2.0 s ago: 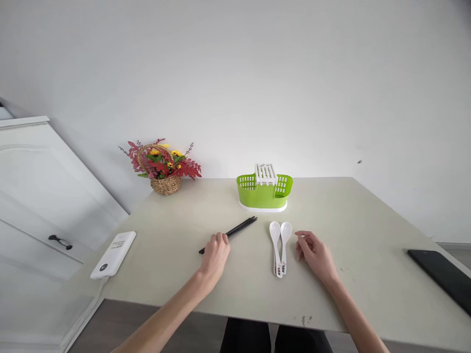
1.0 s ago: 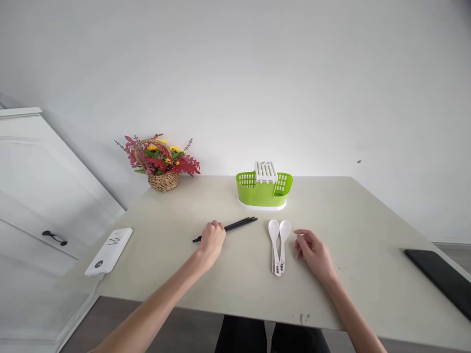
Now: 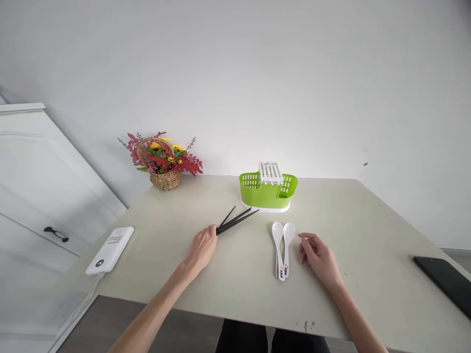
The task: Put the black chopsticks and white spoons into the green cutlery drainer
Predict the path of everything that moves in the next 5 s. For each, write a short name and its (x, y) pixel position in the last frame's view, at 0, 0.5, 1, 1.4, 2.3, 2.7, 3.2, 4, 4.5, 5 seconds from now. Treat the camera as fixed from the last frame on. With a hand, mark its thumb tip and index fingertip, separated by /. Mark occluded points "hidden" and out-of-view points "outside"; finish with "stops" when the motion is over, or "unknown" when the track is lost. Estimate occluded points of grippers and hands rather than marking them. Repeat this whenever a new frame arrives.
bunch of black chopsticks: (229, 224) (204, 211) (199, 213) (212, 223) (236, 250) (225, 254) (223, 253) (223, 274) (256, 290) (268, 282)
left hand: (210, 239)/(216, 236) (207, 226)/(205, 237) (202, 225)/(203, 237) (209, 241)/(213, 256) (243, 268)/(243, 282) (240, 268)/(244, 277) (239, 268)/(245, 272) (249, 245)/(260, 246) (259, 237)/(268, 249) (249, 215)/(250, 227)
right hand: (301, 239)/(298, 239) (301, 240)/(299, 240) (300, 240)/(298, 240) (300, 237)/(298, 237) (235, 227)/(243, 252) (222, 232)/(232, 257) (219, 234)/(230, 256) (227, 249)/(239, 264) (238, 250)/(257, 269) (250, 259)/(247, 277)

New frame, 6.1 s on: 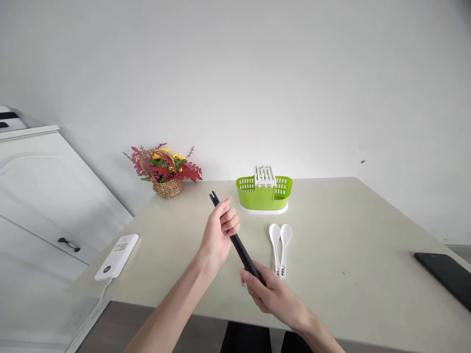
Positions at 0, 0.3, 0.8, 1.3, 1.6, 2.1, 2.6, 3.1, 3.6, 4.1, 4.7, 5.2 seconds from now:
bunch of black chopsticks: (237, 242) (223, 186) (243, 163) (249, 173) (250, 174) (247, 183) stops
white spoon: (275, 248) (275, 248) (275, 248) (275, 248) (275, 248) (275, 248) (275, 248) (275, 248) (275, 248) (275, 247) (270, 254) (246, 257)
left hand: (233, 198)/(220, 216) (215, 157)/(205, 175) (246, 143)/(239, 154) (254, 157)/(250, 165) (258, 161)/(251, 166) (246, 186)/(239, 178) (242, 192)/(238, 182) (240, 179)/(239, 175) (256, 238)/(254, 236) (280, 250)/(271, 256) (274, 250)/(269, 259) (251, 248)/(248, 264)
right hand: (243, 269)/(247, 284) (296, 251)/(294, 261) (322, 257)/(323, 264) (321, 256)/(321, 263) (322, 254)/(321, 261) (322, 257)/(322, 265) (324, 260)/(323, 267) (325, 261)/(323, 267) (326, 261)/(324, 266) stops

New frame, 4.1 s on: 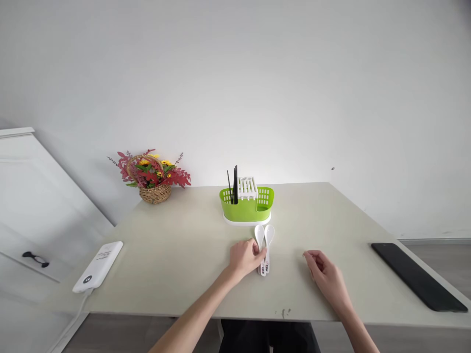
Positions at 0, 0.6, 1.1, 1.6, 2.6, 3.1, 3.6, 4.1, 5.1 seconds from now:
white spoon: (261, 247) (256, 254) (233, 257) (237, 254) (240, 259) (191, 208) (208, 191) (224, 193) (226, 194)
left hand: (265, 249)/(257, 256) (260, 250)/(255, 259) (238, 248)/(236, 264) (238, 246)/(246, 258) (223, 244)/(229, 243) (167, 210)/(176, 209) (204, 187)/(200, 187) (224, 191)/(221, 188) (219, 183)/(220, 180)
right hand: (305, 254)/(304, 261) (305, 256)/(304, 261) (305, 257)/(305, 261) (264, 270)/(257, 278) (254, 268)/(258, 296) (293, 253)/(291, 254) (310, 266)/(311, 261) stops

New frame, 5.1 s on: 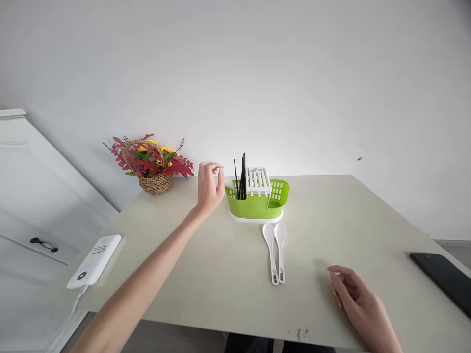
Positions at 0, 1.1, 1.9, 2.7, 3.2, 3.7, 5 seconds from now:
white spoon: (271, 252) (265, 257) (198, 180) (231, 196) (230, 191) stops
white spoon: (280, 251) (280, 251) (280, 251) (280, 251) (280, 251) (280, 251) (213, 185)
left hand: (223, 174)/(224, 171) (266, 237)/(258, 233) (182, 174)/(177, 177) (219, 189)/(225, 187) (214, 189)/(223, 180) (268, 229)/(267, 220) (214, 183)/(201, 170)

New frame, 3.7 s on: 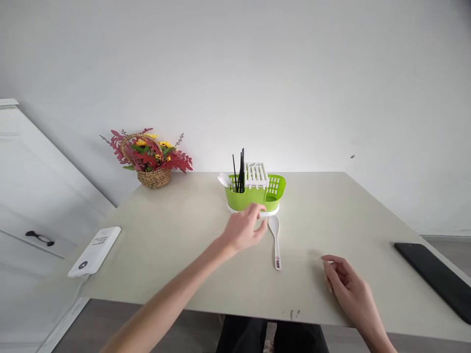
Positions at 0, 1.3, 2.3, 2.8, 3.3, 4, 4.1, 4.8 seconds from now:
white spoon: (276, 241) (212, 176) (236, 189) (296, 179) stops
green cutlery drainer: (255, 192) (255, 192) (255, 192) (255, 192) (262, 191) (309, 182) stops
left hand: (264, 220)/(264, 211) (214, 173)/(202, 162) (241, 190)/(239, 186) (226, 200)/(214, 191) (255, 206)/(236, 187) (302, 200)/(280, 177) (303, 199)/(282, 176) (242, 217)/(243, 224)
right hand: (325, 265)/(322, 261) (325, 265)/(323, 259) (325, 263)/(322, 260) (325, 263)/(321, 258) (324, 261)/(319, 257) (320, 256)/(317, 259) (320, 256)/(317, 259) (323, 261)/(320, 257)

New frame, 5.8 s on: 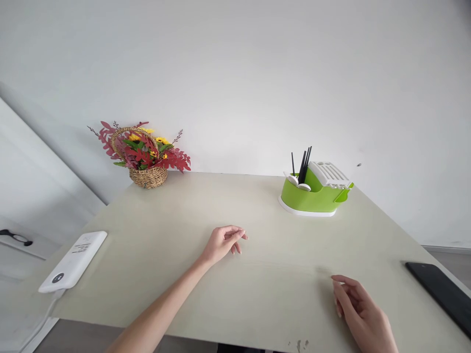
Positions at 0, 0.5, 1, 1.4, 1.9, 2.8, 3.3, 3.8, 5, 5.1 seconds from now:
green cutlery drainer: (315, 193) (315, 193) (315, 193) (315, 193) (315, 193) (315, 193) (315, 193) (315, 193) (307, 193) (304, 193)
left hand: (245, 232)/(246, 237) (244, 231)/(246, 236) (241, 226)/(243, 230) (242, 229)/(244, 232) (242, 228)/(244, 232) (239, 228)/(242, 228) (206, 211)/(227, 210) (204, 211)/(221, 209) (213, 210)/(222, 213) (214, 211)/(222, 213)
right hand: (334, 286)/(332, 279) (334, 286)/(332, 279) (335, 287)/(333, 280) (335, 286)/(333, 281) (333, 287)/(333, 280) (321, 247)/(327, 233) (325, 220)/(341, 201) unknown

